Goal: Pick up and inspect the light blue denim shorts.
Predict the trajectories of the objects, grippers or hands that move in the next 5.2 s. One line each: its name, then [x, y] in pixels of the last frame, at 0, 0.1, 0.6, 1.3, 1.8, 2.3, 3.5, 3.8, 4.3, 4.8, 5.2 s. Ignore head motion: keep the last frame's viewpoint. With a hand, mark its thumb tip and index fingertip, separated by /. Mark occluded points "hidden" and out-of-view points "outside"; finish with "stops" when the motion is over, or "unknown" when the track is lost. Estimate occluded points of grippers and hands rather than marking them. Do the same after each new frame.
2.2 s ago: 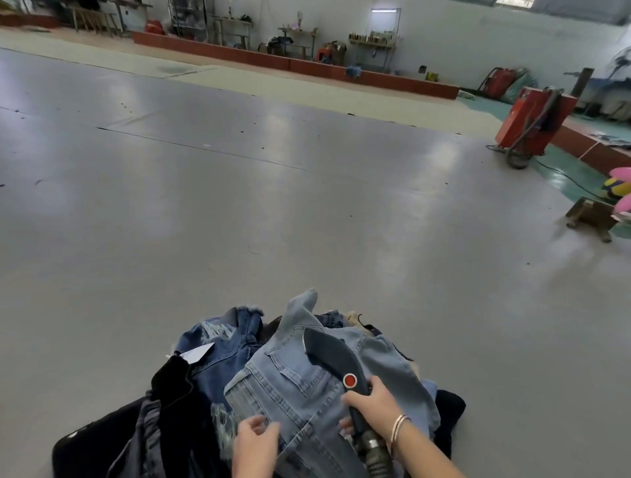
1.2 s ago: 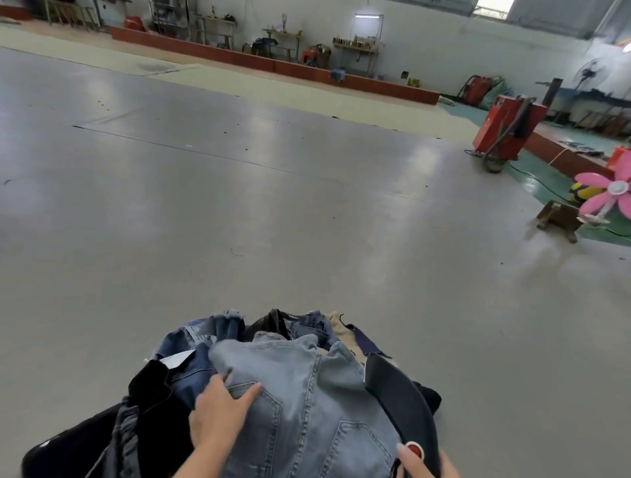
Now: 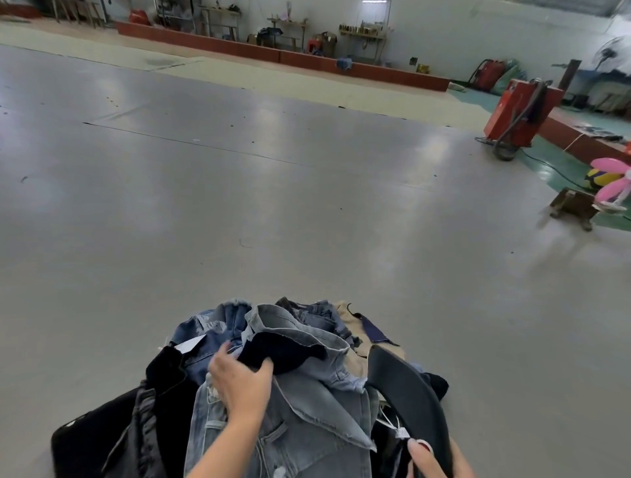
light blue denim shorts: hidden hidden hidden [272, 402] [257, 420] [265, 426] [253, 440] [262, 426] [262, 429] [262, 429] [261, 446]
black suction nozzle with hose: hidden hidden hidden [355, 437] [417, 388] [368, 384] [337, 430] [391, 385] [382, 391] [415, 383] [345, 404]

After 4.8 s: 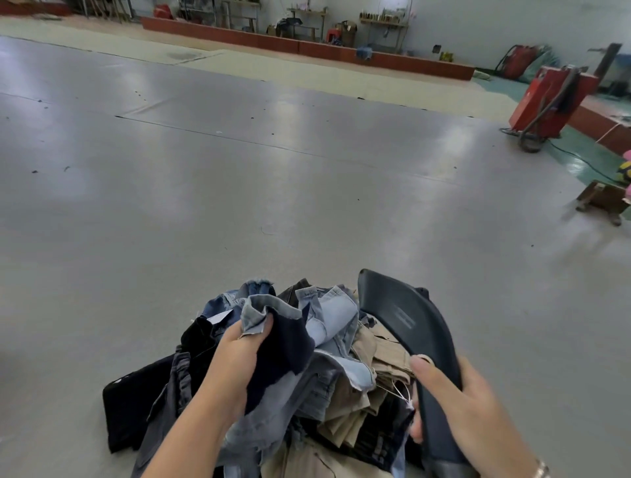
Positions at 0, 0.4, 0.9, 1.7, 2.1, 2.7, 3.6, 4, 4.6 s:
light blue denim shorts: [291, 375] [290, 386] [294, 386] [284, 392] [290, 395] [309, 402] [312, 397] [310, 402] [309, 404]
black suction nozzle with hose: [422, 337] [361, 353] [382, 353] [349, 376] [355, 367] [365, 343] [389, 348] [375, 362] [364, 368]
left hand: [271, 312]/[290, 314] [276, 311]/[286, 325] [262, 308]/[264, 325] [248, 322]/[266, 316] [268, 319]/[283, 313] [294, 327]/[306, 330] [303, 332]/[321, 317] [318, 329]/[332, 309] [296, 308]/[318, 319]
right hand: [410, 368]/[410, 354] [345, 370]/[355, 355] [360, 372]/[371, 357] [333, 407]/[345, 376] [341, 399]/[350, 366] [367, 399]/[366, 333] [366, 386]/[381, 353] [363, 402]/[377, 362] [352, 400]/[368, 366]

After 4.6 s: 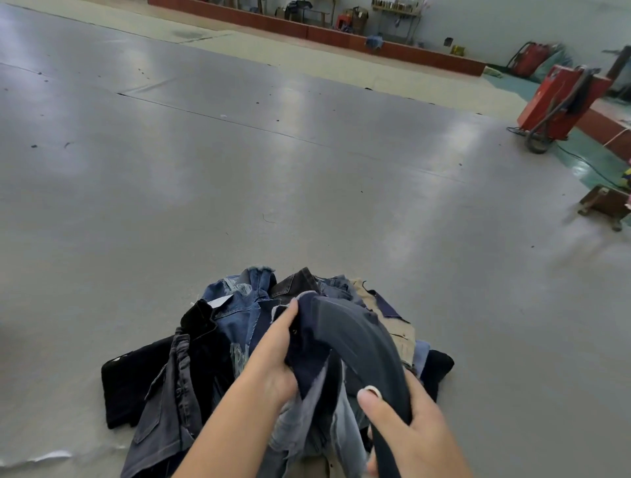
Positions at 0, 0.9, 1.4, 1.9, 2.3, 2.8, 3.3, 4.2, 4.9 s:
light blue denim shorts: [311, 389] [306, 376] [309, 379] [309, 375] [322, 378] [314, 381] [290, 381] [303, 376] [312, 367]
black suction nozzle with hose: [370, 357] [388, 364] [387, 365] [395, 358] [403, 327] [383, 341] [372, 384] [377, 356] [450, 332]
left hand: [301, 295]/[323, 307] [305, 276]/[316, 294] [313, 278]/[331, 301] [311, 278]/[331, 305] [323, 288]/[343, 310] [320, 285]/[340, 309] [289, 270]/[299, 285] [298, 269]/[321, 293] [282, 273]/[298, 293]
right hand: [356, 387]/[374, 355] [385, 419]/[388, 358] [371, 403]/[386, 367] [391, 420]/[392, 355] [393, 369]/[393, 344] [366, 370]/[378, 345] [358, 438]/[374, 386] [362, 382]/[384, 352] [434, 376]/[435, 381]

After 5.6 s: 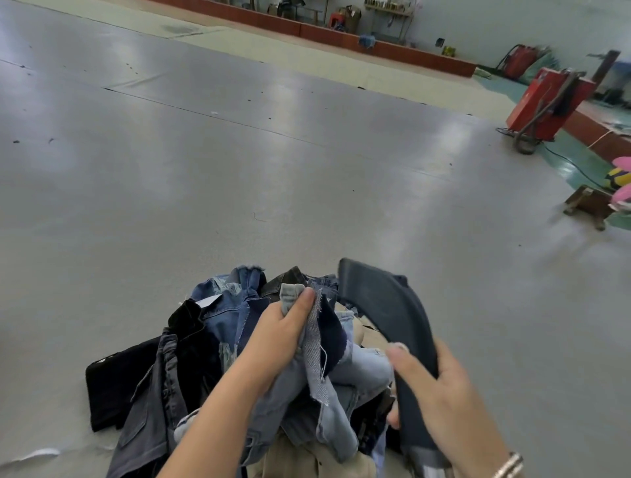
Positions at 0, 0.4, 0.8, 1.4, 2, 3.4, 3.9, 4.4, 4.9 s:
light blue denim shorts: [308, 376] [292, 380] [280, 357] [270, 359] [300, 375] [276, 370] [291, 365] [305, 374] [303, 373]
black suction nozzle with hose: [402, 323] [367, 376] [421, 346] [410, 357] [381, 311] [365, 378] [416, 325] [404, 316] [410, 323]
left hand: [312, 288]/[318, 319] [289, 270]/[304, 297] [252, 256]/[267, 278] [238, 249]/[255, 272] [309, 281]/[327, 303] [269, 256]/[278, 283] [282, 269]/[293, 295] [307, 281]/[329, 292] [291, 273]/[315, 292]
right hand: [389, 344]/[392, 336] [359, 398]/[380, 356] [392, 384]/[409, 356] [389, 408]/[402, 377] [364, 337]/[372, 318] [353, 420]/[364, 361] [396, 355]/[403, 339] [386, 356]/[388, 331] [388, 361]/[400, 338]

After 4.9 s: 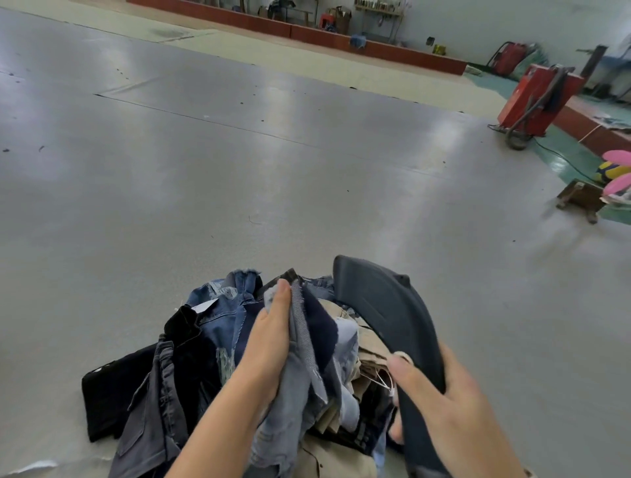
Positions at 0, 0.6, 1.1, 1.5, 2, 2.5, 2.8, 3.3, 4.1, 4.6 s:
light blue denim shorts: [298, 376] [294, 380] [292, 381] [279, 368] [269, 358] [262, 356] [272, 356] [262, 362] [273, 358] [264, 359]
black suction nozzle with hose: [402, 323] [405, 338] [362, 357] [357, 354] [390, 351] [377, 346] [386, 348] [386, 354] [384, 349] [354, 367]
left hand: [283, 277]/[309, 294] [290, 296]/[299, 304] [280, 290]/[289, 304] unknown
right hand: [381, 362]/[392, 338] [394, 389]/[390, 366] [349, 412]/[356, 363] [341, 392]/[353, 363] [374, 368]/[380, 358] [363, 366]/[372, 356] [374, 372]/[382, 355] [373, 374]/[382, 361] [367, 372]/[377, 352] [341, 380]/[349, 364]

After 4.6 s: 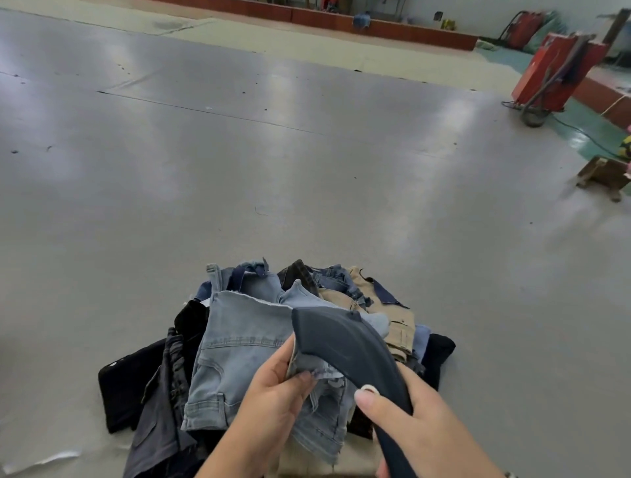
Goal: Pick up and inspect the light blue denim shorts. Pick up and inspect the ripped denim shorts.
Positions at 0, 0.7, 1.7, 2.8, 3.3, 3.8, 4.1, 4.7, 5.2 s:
light blue denim shorts: [271, 355] [265, 357] [242, 374] [243, 382] [249, 388] [264, 376] [282, 359] [391, 388] [516, 420]
black suction nozzle with hose: [365, 363] [366, 358] [338, 396] [334, 376] [333, 324] [350, 300] [388, 346] [450, 301] [396, 323]
ripped blue denim shorts: [203, 291] [203, 291] [203, 291] [203, 291] [203, 291] [203, 291] [203, 291] [203, 291] [243, 327]
left hand: [320, 378]/[322, 328] [317, 373]/[325, 326] [288, 396]/[287, 356] [286, 389]/[289, 370] [303, 407]/[297, 363] [281, 342]/[269, 320] [244, 365]/[186, 367] unknown
right hand: [352, 377]/[360, 360] [354, 371]/[363, 357] [325, 409]/[330, 388] [318, 388]/[334, 393] [317, 329]/[329, 342] [338, 311]/[345, 317] [356, 376]/[371, 359] [422, 380]/[418, 339] [373, 348]/[386, 332]

